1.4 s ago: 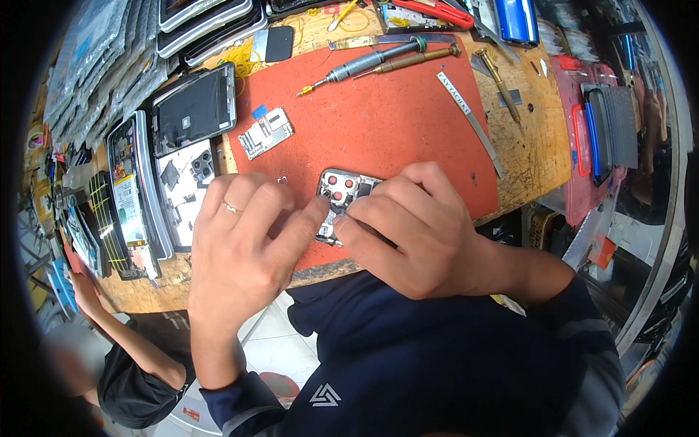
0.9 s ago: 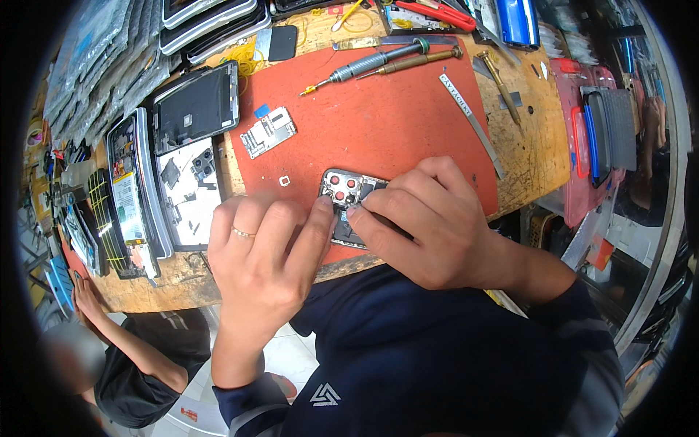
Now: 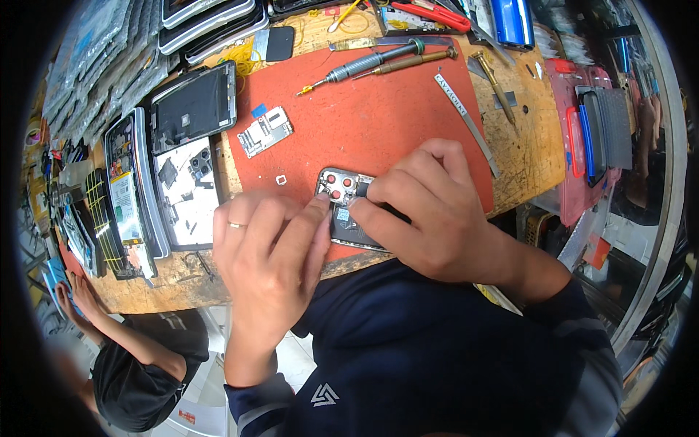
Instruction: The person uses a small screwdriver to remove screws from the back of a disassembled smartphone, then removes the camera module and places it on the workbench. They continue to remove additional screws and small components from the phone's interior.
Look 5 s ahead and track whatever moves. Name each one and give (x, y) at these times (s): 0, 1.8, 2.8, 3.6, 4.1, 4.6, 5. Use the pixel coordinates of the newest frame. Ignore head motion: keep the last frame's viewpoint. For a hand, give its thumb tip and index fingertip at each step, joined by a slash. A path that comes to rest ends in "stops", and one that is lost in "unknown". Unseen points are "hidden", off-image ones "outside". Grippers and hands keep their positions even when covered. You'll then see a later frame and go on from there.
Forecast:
small flex cable with metal bracket: (340, 202) (344, 205) (344, 216) (346, 225) (345, 238) (339, 240) (334, 236)
left hand: (315, 222)/(316, 206) (324, 212)/(315, 208) (295, 231)/(291, 222) (313, 231)/(301, 216) (322, 243)/(295, 216) (322, 244)/(290, 210) (324, 251)/(281, 196)
right hand: (375, 221)/(366, 205) (374, 215)/(369, 203) (365, 221)/(363, 212) (367, 237)/(375, 229) (367, 241)/(366, 232) (350, 250)/(346, 242) (339, 252)/(334, 246)

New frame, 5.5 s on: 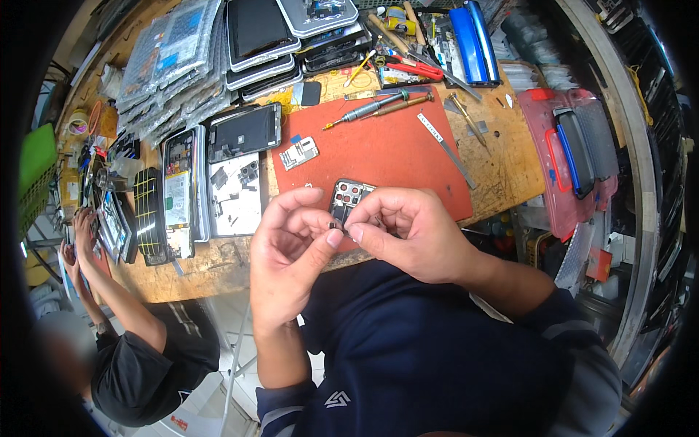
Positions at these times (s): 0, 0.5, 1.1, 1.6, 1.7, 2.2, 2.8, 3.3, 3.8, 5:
small flex cable with metal bracket: (341, 227) (351, 232) (353, 256) (343, 268) (342, 270) (332, 278) (325, 285) (321, 297) (336, 262) (337, 249)
left hand: (335, 234)/(314, 191) (341, 240)/(340, 219) (353, 267)/(337, 237) (345, 286)/(331, 257) (341, 286)/(326, 258) (332, 292)/(317, 265) (326, 299)/(309, 271) (321, 306)/(302, 283) (322, 276)/(307, 258) (341, 258)/(315, 226)
right hand: (353, 234)/(346, 230) (365, 240)/(358, 234) (367, 264)/(360, 253) (357, 275)/(344, 256) (358, 277)/(342, 258) (350, 292)/(327, 265) (342, 296)/(319, 269) (337, 309)/(316, 286) (351, 278)/(337, 242) (354, 274)/(340, 276)

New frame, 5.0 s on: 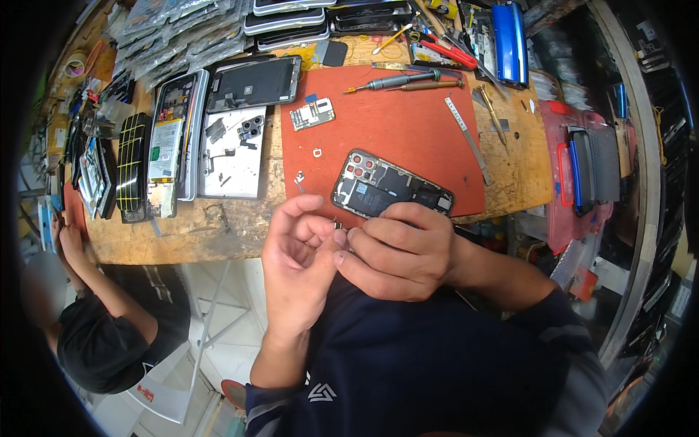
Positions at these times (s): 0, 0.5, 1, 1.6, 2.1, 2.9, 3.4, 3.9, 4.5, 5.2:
disassembled smartphone housing: (393, 189) (393, 189) (393, 189) (379, 189) (372, 188) (394, 196) (397, 198) (394, 196) (390, 202) (387, 202)
brass precision screwdriver: (426, 85) (426, 85) (426, 85) (426, 85) (426, 85) (426, 85) (424, 85) (427, 102) (390, 145) (390, 155)
small flex cable with metal bracket: (340, 226) (351, 202) (351, 189) (355, 186) (356, 186) (353, 188) (357, 187) (358, 186) hidden hidden
left hand: (342, 238)/(317, 198) (342, 205)/(321, 182) (323, 203)/(323, 188) (335, 217)/(341, 185) (329, 213)/(340, 184) (323, 223)/(336, 187) (323, 216)/(338, 180) (332, 223)/(343, 182) stops
right hand: (355, 257)/(342, 257) (377, 212)/(378, 201) (376, 194)/(381, 192) (373, 198)/(383, 193) (375, 201)/(379, 192) (475, 154)/(483, 147) (448, 87)/(446, 82) (406, 116)/(403, 112) (366, 162)/(362, 154) (364, 172)/(361, 160)

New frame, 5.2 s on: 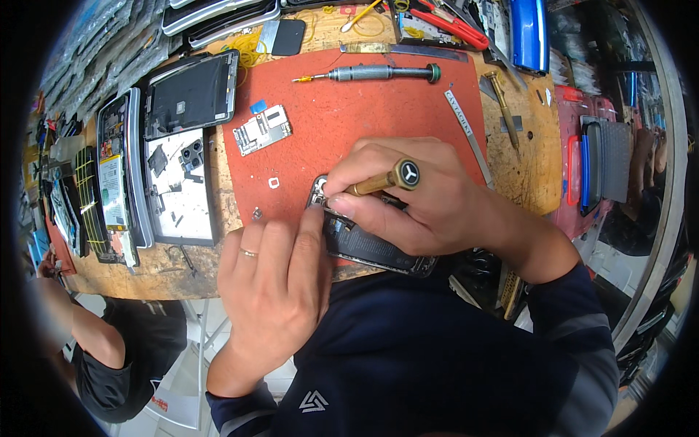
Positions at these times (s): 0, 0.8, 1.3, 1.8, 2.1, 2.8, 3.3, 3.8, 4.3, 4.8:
left hand: (308, 247)/(311, 209) (307, 249)/(313, 206) (303, 251)/(308, 206) (302, 251)/(310, 206) (300, 254)/(310, 209) (294, 250)/(304, 214) (303, 241)/(309, 205) (311, 242)/(315, 193) (319, 244)/(314, 197) (327, 246)/(314, 199)
right hand: (337, 204)/(331, 193) (337, 199)/(331, 189) (338, 199)/(332, 191) (336, 197)/(333, 189) (337, 196)/(335, 190) (344, 189)/(342, 181) (343, 188)/(337, 180) (340, 190)/(333, 181) (334, 197)/(326, 188) (338, 200)/(327, 191)

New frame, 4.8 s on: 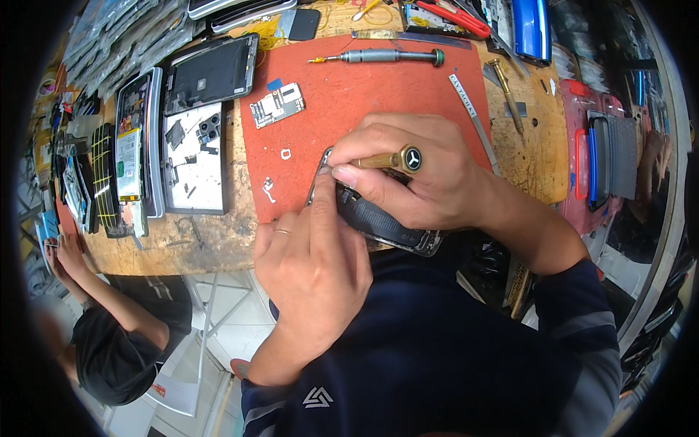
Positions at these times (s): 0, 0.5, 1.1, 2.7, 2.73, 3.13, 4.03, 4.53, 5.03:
disassembled smartphone housing: (377, 214) (377, 209) (373, 209) (383, 213) (382, 216) (367, 224) (368, 222) (377, 224) (380, 221)
brass precision screwdriver: (374, 162) (380, 142) (383, 155) (404, 202) (403, 205) (382, 230) (373, 223) (382, 208) (382, 206)
left hand: (334, 223)/(323, 174) (338, 222)/(324, 172) (300, 207)/(299, 192) (319, 203)/(314, 177) (319, 206)/(315, 182) (303, 212)/(299, 207) (298, 204)/(302, 197) (307, 200)/(303, 180) (304, 199)/(299, 182)
right hand: (346, 173)/(336, 162) (348, 157)/(339, 148) (353, 168)/(344, 160) (388, 245)/(384, 156) (389, 245)/(383, 157) (395, 246)/(372, 177) (386, 247)/(364, 170) (387, 253)/(380, 174) (387, 249)/(375, 167)

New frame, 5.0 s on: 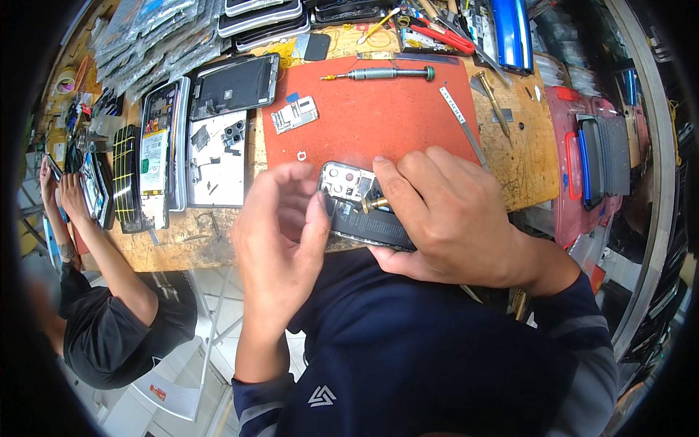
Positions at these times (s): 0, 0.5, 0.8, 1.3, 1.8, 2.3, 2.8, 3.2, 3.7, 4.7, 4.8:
disassembled smartphone housing: (382, 213) (382, 205) (395, 184) (375, 175) (384, 188) (387, 191) (390, 188) (388, 189) stops
brass precision screwdriver: (384, 202) (385, 194) (406, 159) (373, 187) (386, 173) (397, 152) (421, 120) (411, 131) (418, 129) (415, 147) (427, 135)
left hand: (316, 197)/(312, 181) (319, 184)/(312, 170) (321, 192)/(318, 188) (337, 197)/(340, 173) (342, 201)/(347, 175) (344, 204)/(352, 174) (346, 204)/(355, 172) (344, 207)/(353, 175) (346, 200)/(356, 173) (346, 210)/(352, 181) (346, 210)/(351, 180)
right hand: (389, 244)/(377, 166) (390, 237)/(391, 165) (396, 198)/(413, 149) (376, 190)/(379, 172) (384, 178)/(385, 168) (386, 155)/(391, 150) (400, 133)/(393, 123) (387, 146)/(385, 135) (390, 145)/(391, 132) (388, 162)/(389, 146) (391, 153)/(393, 136)

